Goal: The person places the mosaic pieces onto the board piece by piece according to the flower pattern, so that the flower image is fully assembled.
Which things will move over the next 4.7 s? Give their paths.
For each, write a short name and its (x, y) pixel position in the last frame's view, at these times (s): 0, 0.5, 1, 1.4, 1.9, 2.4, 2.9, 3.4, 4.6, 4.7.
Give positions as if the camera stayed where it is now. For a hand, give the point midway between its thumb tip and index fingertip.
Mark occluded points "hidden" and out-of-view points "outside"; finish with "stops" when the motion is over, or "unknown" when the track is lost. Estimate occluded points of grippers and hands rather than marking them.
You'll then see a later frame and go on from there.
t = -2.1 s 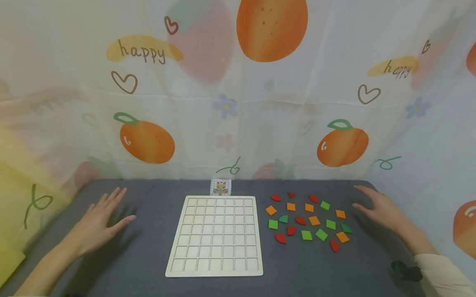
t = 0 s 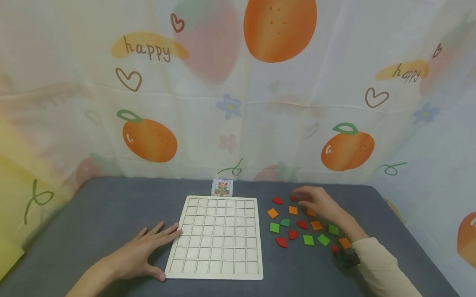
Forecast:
red quarter-circle tile: (278, 201) (278, 201) (278, 201) (276, 199) (279, 200) (271, 199) (255, 205) (241, 208) (231, 213) (231, 212)
right hand: (290, 198) (276, 197) (271, 198) (269, 198) (269, 196) (263, 195) (248, 200) (234, 202) (224, 207) (224, 207)

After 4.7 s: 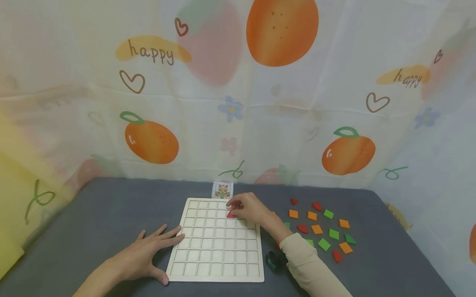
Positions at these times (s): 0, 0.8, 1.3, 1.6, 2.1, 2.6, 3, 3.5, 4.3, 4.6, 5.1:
red triangle tile: (294, 201) (294, 201) (294, 201) (294, 201) (294, 201) (294, 200) (288, 198) (276, 198) (245, 200) (239, 203) (227, 208)
right hand: (224, 209) (238, 199) (261, 199) (274, 197) (289, 198) (286, 198) (281, 195) (268, 197) (241, 196) (234, 199) (222, 206)

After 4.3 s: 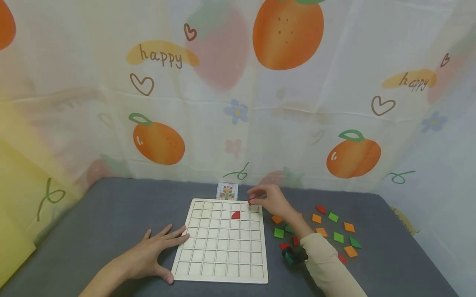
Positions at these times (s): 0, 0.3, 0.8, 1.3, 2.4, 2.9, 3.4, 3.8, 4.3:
red triangle tile: (250, 201) (243, 204) (231, 209) (226, 211) stops
right hand: (245, 197) (238, 200) (227, 207) (221, 208) (219, 208) (229, 203) (248, 198) (272, 196) (296, 199)

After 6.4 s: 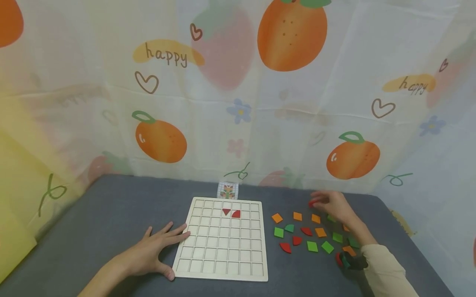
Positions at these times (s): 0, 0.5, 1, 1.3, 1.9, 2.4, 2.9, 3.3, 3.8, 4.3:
red quarter-circle tile: (312, 205) (302, 202) (290, 201) (282, 200) (262, 201) (250, 204) (236, 207) (224, 210) (217, 211) (216, 212)
right hand: (307, 200) (296, 198) (283, 196) (275, 196) (256, 197) (244, 199) (229, 202) (218, 204) (210, 206) (209, 206)

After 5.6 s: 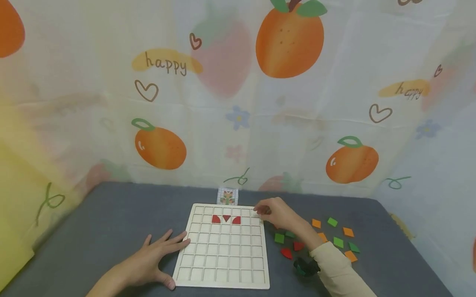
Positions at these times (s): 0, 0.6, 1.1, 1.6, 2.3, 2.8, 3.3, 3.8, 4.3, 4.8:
orange square tile: (278, 224) (278, 224) (278, 223) (276, 218) (257, 218) (240, 221) (227, 227) stops
right hand: (252, 214) (272, 219) (270, 221) (269, 213) (251, 213) (234, 216) (221, 223) stops

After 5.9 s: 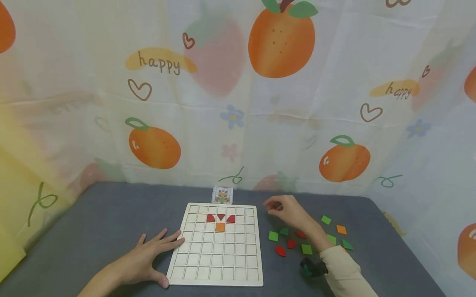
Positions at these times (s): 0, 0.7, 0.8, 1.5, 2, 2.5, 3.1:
orange square tile: (292, 220) (292, 220) (291, 219) (289, 218) (277, 220) (263, 219) (246, 223)
right hand: (262, 209) (285, 216) (285, 217) (284, 213) (272, 214) (257, 214) (240, 218)

